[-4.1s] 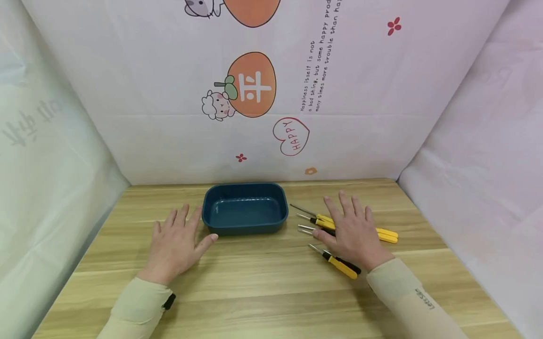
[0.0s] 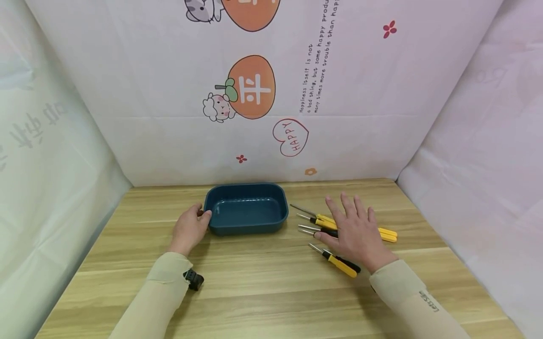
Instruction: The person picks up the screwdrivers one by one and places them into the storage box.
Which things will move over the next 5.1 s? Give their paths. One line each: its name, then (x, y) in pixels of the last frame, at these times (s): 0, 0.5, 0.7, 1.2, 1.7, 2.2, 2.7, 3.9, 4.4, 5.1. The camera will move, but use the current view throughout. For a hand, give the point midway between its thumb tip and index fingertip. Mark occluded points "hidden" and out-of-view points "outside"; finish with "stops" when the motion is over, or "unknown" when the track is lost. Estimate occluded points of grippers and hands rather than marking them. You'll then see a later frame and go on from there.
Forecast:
dark teal storage box: (246, 208) (246, 209) (245, 210) (245, 216) (246, 220) (247, 224) (250, 229) (255, 240) (256, 242) (260, 243)
left hand: (210, 207) (212, 209) (212, 210) (211, 214) (210, 220) (211, 224) (211, 228) (214, 239) (215, 241) (219, 241)

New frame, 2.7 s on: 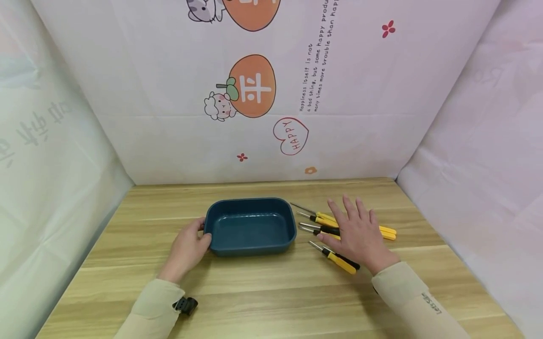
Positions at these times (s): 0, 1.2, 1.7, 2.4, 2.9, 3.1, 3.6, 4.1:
dark teal storage box: (250, 226) (256, 237) (257, 239) (260, 240) (263, 241) stops
left hand: (213, 225) (216, 236) (217, 238) (220, 238) (223, 239) stops

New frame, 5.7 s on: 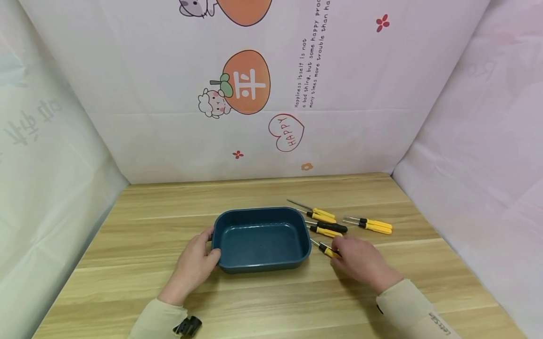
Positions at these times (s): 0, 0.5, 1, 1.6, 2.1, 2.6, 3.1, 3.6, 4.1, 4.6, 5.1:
yellow-handled screwdriver: (331, 253) (331, 255) (330, 255) (333, 250) (334, 236) (325, 228) (311, 222) (296, 220) (283, 220) (274, 224) (268, 227)
right hand: (340, 257) (340, 261) (340, 262) (345, 258) (346, 244) (339, 236) (322, 229) (306, 225) (293, 225) (283, 227) (278, 229)

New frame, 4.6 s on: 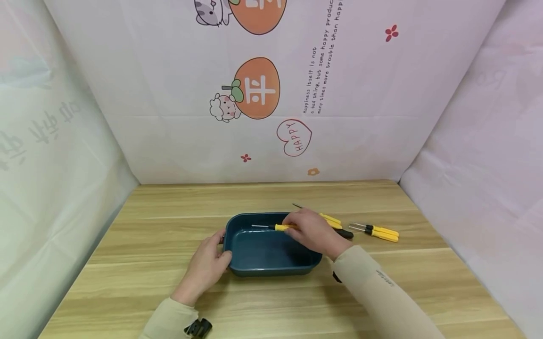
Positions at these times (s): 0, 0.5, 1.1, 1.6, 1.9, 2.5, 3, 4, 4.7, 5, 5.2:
yellow-handled screwdriver: (281, 227) (275, 230) (272, 234) stops
right hand: (290, 230) (284, 232) (281, 235) (280, 236) (280, 236) (280, 235) (280, 235) (280, 235) (277, 230) (281, 224) (284, 222)

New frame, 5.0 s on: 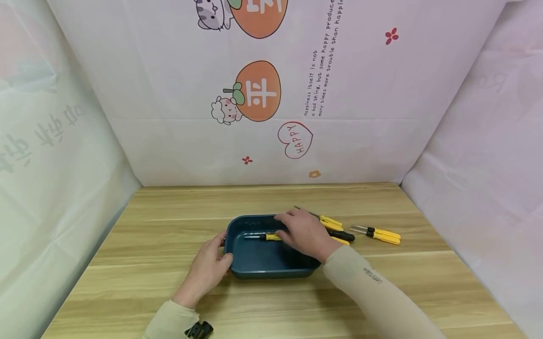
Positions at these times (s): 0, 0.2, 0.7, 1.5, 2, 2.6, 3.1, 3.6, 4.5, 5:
right hand: (281, 226) (284, 224) (298, 217) (323, 209) (328, 210) (342, 210) (350, 211) (357, 212) (366, 215) (371, 217)

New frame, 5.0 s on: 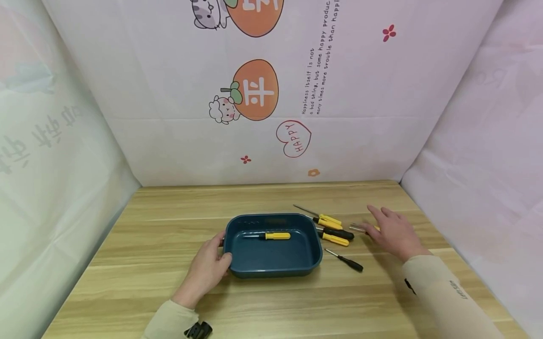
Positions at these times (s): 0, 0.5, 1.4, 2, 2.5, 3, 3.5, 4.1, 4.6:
right hand: (370, 216) (376, 218) (381, 225) (383, 229) (383, 230) stops

